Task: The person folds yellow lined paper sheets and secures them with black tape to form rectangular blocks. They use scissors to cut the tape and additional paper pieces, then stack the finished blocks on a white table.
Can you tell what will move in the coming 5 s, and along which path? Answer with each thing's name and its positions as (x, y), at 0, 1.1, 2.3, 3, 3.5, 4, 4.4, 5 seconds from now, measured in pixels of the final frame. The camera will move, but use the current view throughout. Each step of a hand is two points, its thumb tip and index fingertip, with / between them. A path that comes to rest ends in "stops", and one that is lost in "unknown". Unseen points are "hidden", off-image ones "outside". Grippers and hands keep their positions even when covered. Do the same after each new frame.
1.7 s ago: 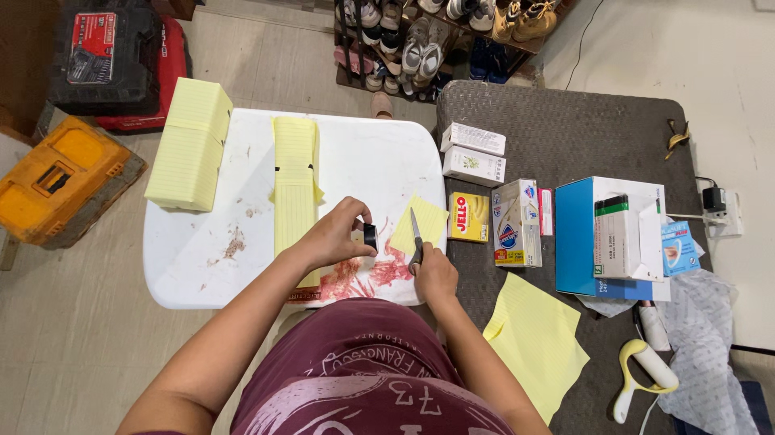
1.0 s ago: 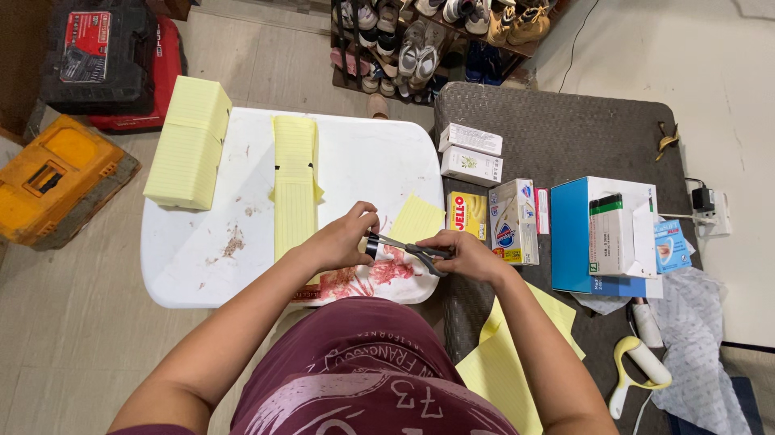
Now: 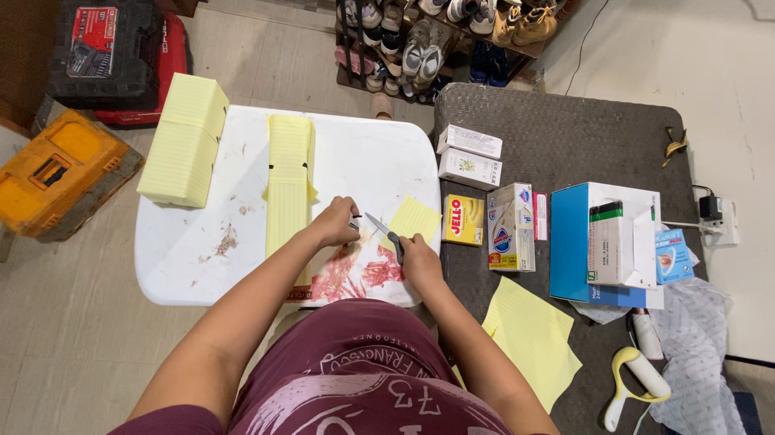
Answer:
long narrow box wrapped in yellow paper: (289, 197) (304, 190) (286, 197) (279, 198) stops
small piece of black tape: (358, 216) (360, 203) (319, 189) (299, 193) stops
left hand: (358, 238)/(355, 214) (305, 219)/(310, 183) (286, 186)/(301, 184) (269, 190)/(288, 183) stops
right hand: (407, 253)/(402, 239) (366, 204)/(363, 204) (325, 192)/(323, 192) (303, 194)/(302, 196) stops

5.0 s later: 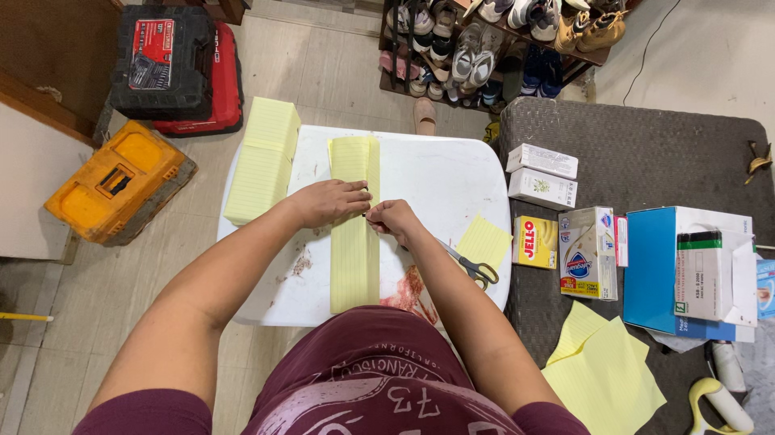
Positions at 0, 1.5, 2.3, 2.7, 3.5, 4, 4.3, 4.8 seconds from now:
black tape roll: (409, 239) (409, 239) (393, 239) (438, 263) (461, 271) (449, 264) (439, 252) (438, 255)
long narrow box wrapped in yellow paper: (354, 221) (353, 224) (348, 219) (347, 216) (372, 196) (379, 202) (385, 206) (385, 206)
small piece of black tape: (364, 215) (365, 216) hidden hidden hidden hidden (379, 187) (379, 187)
left hand: (345, 213)/(366, 205) (347, 214)/(364, 206) (330, 206)/(371, 203) (334, 210)/(357, 198) (373, 224)/(354, 182) (394, 207)/(366, 170) (442, 279)/(443, 229) (442, 276)/(447, 239)
right hand: (369, 215)/(371, 216) (354, 240)/(356, 222) (401, 248)/(393, 234) (432, 274)/(438, 249) (457, 281)/(465, 257) (450, 278)/(454, 249) (447, 271)/(449, 234) (459, 239)/(437, 242)

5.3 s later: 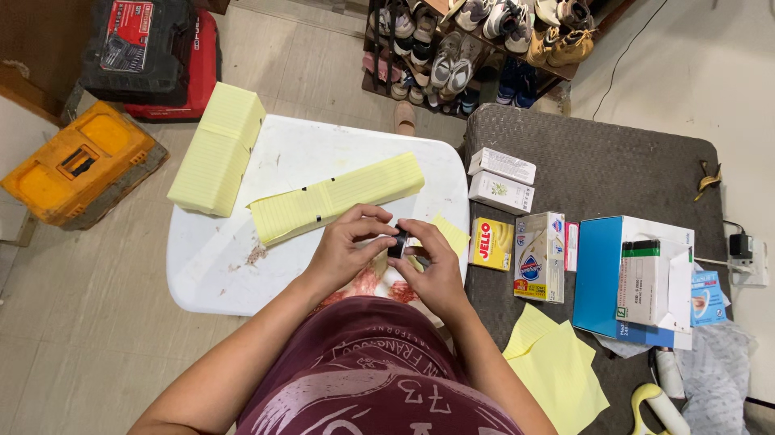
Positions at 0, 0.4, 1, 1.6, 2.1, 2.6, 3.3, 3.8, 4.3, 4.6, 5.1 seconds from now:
black tape roll: (397, 243) (395, 248) (396, 249) (402, 244) (389, 237) (389, 240) (396, 253) (379, 253) hidden hidden hidden
gray-handled scissors: hidden hidden hidden hidden (418, 254) (422, 253) (431, 259) (433, 254) (416, 250) (434, 262) (434, 262)
left hand: (389, 245)/(394, 232) (391, 233)/(390, 232) (395, 235)/(401, 225) (400, 244)/(401, 231) (399, 260)/(392, 226) (397, 266)/(391, 233) (401, 279)/(400, 246) (388, 277)/(386, 235) (365, 258)/(371, 241) (365, 260)/(378, 241) (359, 269)/(372, 244)
right hand: (391, 262)/(398, 222) (389, 264)/(395, 225) (386, 264)/(396, 230) (398, 257)/(400, 231) (436, 270)/(435, 258) (432, 280)/(435, 274) (457, 285)/(440, 255) (453, 277)/(444, 251) (424, 267)/(425, 266) (379, 247)/(384, 240) (375, 248)/(379, 248)

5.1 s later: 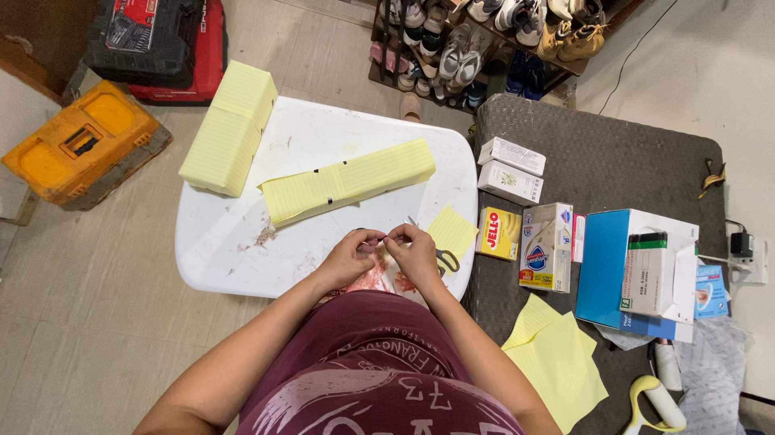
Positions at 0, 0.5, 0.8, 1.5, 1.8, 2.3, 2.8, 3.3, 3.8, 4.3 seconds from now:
long narrow box wrapped in yellow paper: (349, 181) (349, 181) (349, 181) (350, 182) (348, 182) (349, 189) (351, 195) stops
small piece of black tape: (383, 239) (374, 235) (371, 230) (387, 209) (382, 211) (372, 210) (345, 200) (341, 200) (346, 201) (355, 205)
left hand: (370, 261)/(383, 237) (374, 241)/(379, 233) (371, 236)/(376, 232) (353, 213)/(337, 158) (352, 205)/(335, 162) (350, 209)/(338, 174) (350, 210)/(343, 177) (350, 209)/(344, 178) (351, 211)/(344, 176) (353, 218)/(346, 179)
right hand: (387, 241)/(390, 241) (383, 243)/(385, 243) (380, 240)/(386, 227) (387, 221)/(394, 214) (382, 225)/(390, 217) (383, 214)/(387, 215) (360, 200)/(360, 200) (359, 201)/(358, 199) (360, 199)/(360, 198) (362, 201)/(365, 196)

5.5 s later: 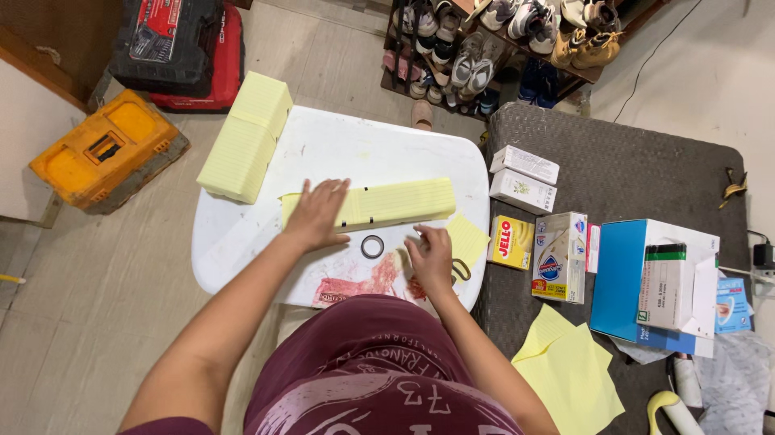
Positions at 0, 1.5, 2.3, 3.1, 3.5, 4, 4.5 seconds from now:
black tape roll: (372, 247) (372, 247) (372, 247) (298, 238) (294, 238) stops
long narrow box wrapped in yellow paper: (368, 204) (365, 177) (427, 190) (385, 207) (369, 208) (377, 217) (377, 217)
large yellow lined paper sheet: (566, 373) (566, 373) (566, 373) (566, 373) (566, 373) (566, 373) (584, 416)
left hand: (349, 246)/(346, 179) (361, 176)/(323, 159) (372, 268)/(386, 227) (303, 258)/(308, 233) (305, 259)/(309, 235) (368, 256)/(375, 245) (450, 348)/(460, 330)
right hand: (405, 242)/(414, 231) (392, 228)/(387, 219) (434, 219)/(447, 206) (386, 237)/(429, 209) (360, 248)/(404, 210) (447, 292)/(488, 278) (488, 380)/(505, 369)

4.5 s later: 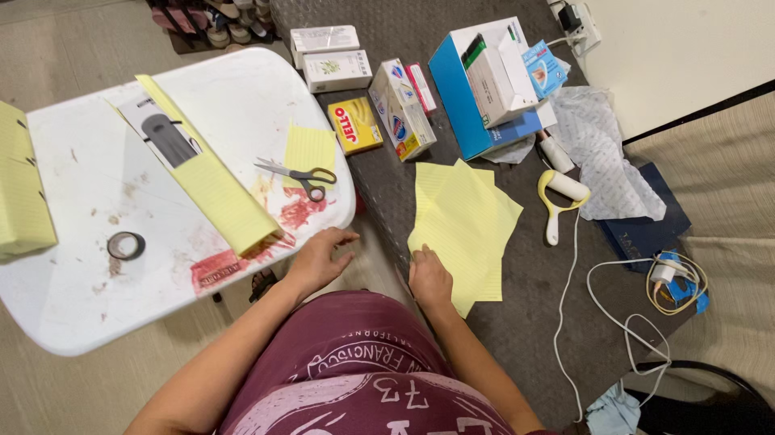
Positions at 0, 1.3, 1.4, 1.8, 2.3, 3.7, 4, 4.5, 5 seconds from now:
gray-handled scissors: (298, 176) (315, 197) (311, 195) (324, 184) (257, 251) (261, 230) (256, 231) (261, 83) (306, 136)
large yellow lined paper sheet: (460, 236) (200, 186) (192, 196) (171, 194) (146, 161) (50, 145) (83, 139) outside (215, 125)
left hand: (351, 256)/(354, 237) (149, 226)/(134, 210) (151, 228)/(141, 214) (136, 221)/(137, 210) (137, 185)/(134, 175) (51, 190)/(35, 180) (78, 169)/(63, 162) (64, 11)/outside (188, 167)/(159, 150)
right hand: (409, 262)/(419, 245) (326, 202)/(325, 187) (324, 203)/(327, 187) (349, 206)/(351, 180) (290, 275)/(274, 252) (291, 258)/(274, 229) (279, 252)/(267, 225) (255, 60)/(256, 67) (299, 134)/(314, 128)

